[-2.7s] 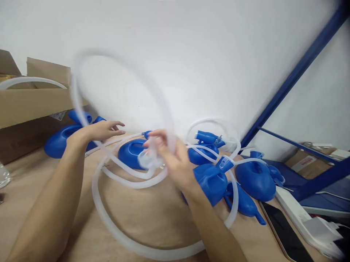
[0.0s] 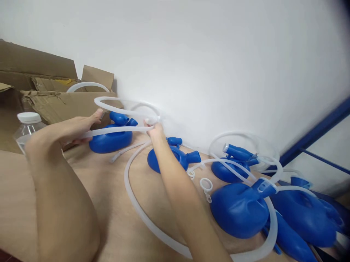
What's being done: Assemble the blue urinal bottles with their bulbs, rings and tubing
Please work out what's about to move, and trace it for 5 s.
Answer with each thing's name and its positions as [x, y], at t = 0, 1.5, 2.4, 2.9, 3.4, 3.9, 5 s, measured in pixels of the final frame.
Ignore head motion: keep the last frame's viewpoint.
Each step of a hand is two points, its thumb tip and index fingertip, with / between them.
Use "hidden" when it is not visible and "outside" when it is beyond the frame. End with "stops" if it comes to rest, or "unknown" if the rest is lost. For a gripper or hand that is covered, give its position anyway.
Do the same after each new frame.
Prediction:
translucent tube with cap: [112, 130] hidden [89, 162] stops
blue urinal bottle with bulb on top: [111, 137] [130, 140] stops
long translucent tube: [178, 247] [178, 247] [151, 242] [173, 249] [157, 233] [167, 238] [184, 241]
blue bulb with clip: [174, 141] [174, 141] [174, 141] [178, 140] [206, 132] [220, 146] [227, 147]
white plastic ring: hidden hidden hidden hidden [233, 134] [266, 155] [280, 161]

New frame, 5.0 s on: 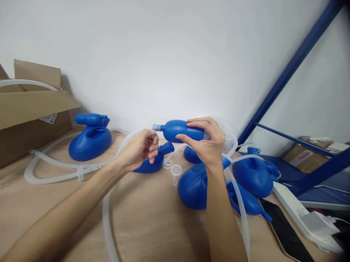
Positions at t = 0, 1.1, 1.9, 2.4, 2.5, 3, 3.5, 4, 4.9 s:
long translucent tube: [108, 229] [71, 246] stops
blue bulb with clip: [180, 131] [184, 138] [163, 147] [165, 148] [164, 147] [158, 148] [155, 142] [154, 143] [136, 140]
white plastic ring: [206, 134] hidden hidden [179, 141] [178, 141] [181, 143] [179, 150] [184, 161] [165, 178]
left hand: [156, 130]/[151, 142] [168, 148]/[154, 155] [170, 156]/[166, 142] [170, 155]/[170, 148] [170, 155]/[169, 148] [165, 143]/[163, 141] [160, 135]/[160, 135] [162, 139]/[157, 136] [142, 143]/[144, 137]
right hand: [175, 133]/[185, 127] [188, 128]/[192, 134] [171, 126]/[175, 107] [179, 123]/[178, 112] [178, 126]/[175, 118] [176, 146]/[177, 139] [170, 153]/[169, 129] [177, 152]/[175, 136] [186, 154]/[188, 156]

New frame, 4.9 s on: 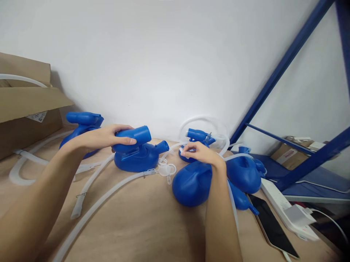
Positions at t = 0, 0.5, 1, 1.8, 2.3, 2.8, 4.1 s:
long translucent tube: [66, 245] [66, 245] [66, 245] [66, 245] [66, 245] [66, 245] [287, 252]
blue bulb with clip: [131, 139] [126, 129] [140, 132] [144, 132] [130, 110] [97, 114] [88, 120]
blue urinal bottle: [137, 158] [137, 158] [137, 159] [142, 152] [126, 136] [101, 136] [91, 142]
translucent tube with cap: [104, 164] [104, 164] [104, 164] [104, 164] [104, 164] [104, 164] [135, 125]
left hand: [137, 143]/[139, 136] [131, 129]/[127, 123] [146, 133]/[140, 125] [133, 143]/[136, 139] [125, 123]/[125, 124] [102, 125]/[97, 130] [113, 131]/[111, 133]
right hand: [180, 153]/[182, 155] [169, 155]/[166, 146] [156, 155]/[155, 143] [166, 144]/[161, 138] [170, 135]/[178, 115] [171, 139]/[167, 124] [268, 215]/[268, 215]

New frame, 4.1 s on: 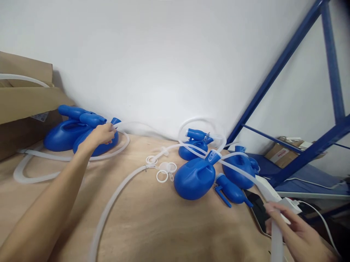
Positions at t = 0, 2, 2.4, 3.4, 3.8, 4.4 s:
long translucent tube: [276, 237] [182, 216] [177, 242] [159, 243] [159, 245] [154, 257]
blue urinal bottle: [195, 179] [195, 179] [195, 179] [189, 183] [179, 186] [175, 185]
translucent tube with cap: [139, 125] [131, 136] [136, 136] stops
left hand: [117, 131]/[115, 133] [123, 150]/[116, 147] unknown
right hand: [261, 205]/[261, 207] [243, 181]/[245, 179] [231, 171]/[232, 166] [209, 160]/[211, 154] [203, 159]/[202, 153] [197, 159]/[193, 157]

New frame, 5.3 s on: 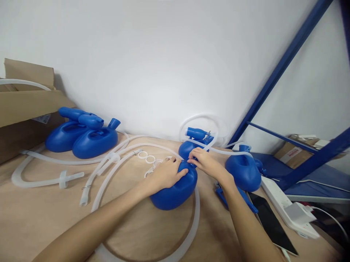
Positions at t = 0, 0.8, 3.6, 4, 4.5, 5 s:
blue urinal bottle: [175, 187] [168, 190] [128, 190] stops
translucent tube with cap: [139, 137] [143, 137] [161, 128] [159, 118] [162, 147] [163, 148]
left hand: [187, 169]/[182, 163] [182, 174]/[174, 170] [107, 161]/[106, 156] [106, 155]/[104, 149] [103, 161]/[104, 152] unknown
right hand: [188, 159]/[190, 162] [201, 161]/[188, 154] [128, 255]/[110, 259] [118, 247]/[111, 241] [107, 245]/[97, 237] outside/[99, 232]

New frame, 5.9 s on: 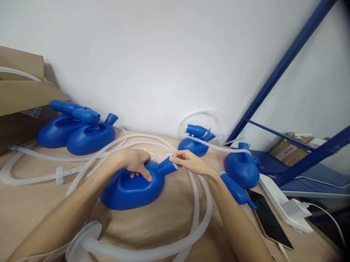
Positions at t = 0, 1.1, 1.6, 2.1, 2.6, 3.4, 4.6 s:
blue urinal bottle: [133, 187] [102, 121] [138, 158] [171, 182] [164, 164] [132, 139] [137, 133]
left hand: [153, 182]/[146, 172] [104, 110]/[96, 111] [159, 150]/[152, 147] [180, 181]/[180, 168] [170, 175]/[164, 161] [127, 129]/[127, 128] [191, 146]/[186, 142]
right hand: [168, 159]/[177, 166] [170, 174]/[165, 161] [166, 150]/[167, 134] [171, 148]/[169, 146] [178, 140]/[179, 143] [197, 144]/[198, 144] [206, 142]/[205, 142]

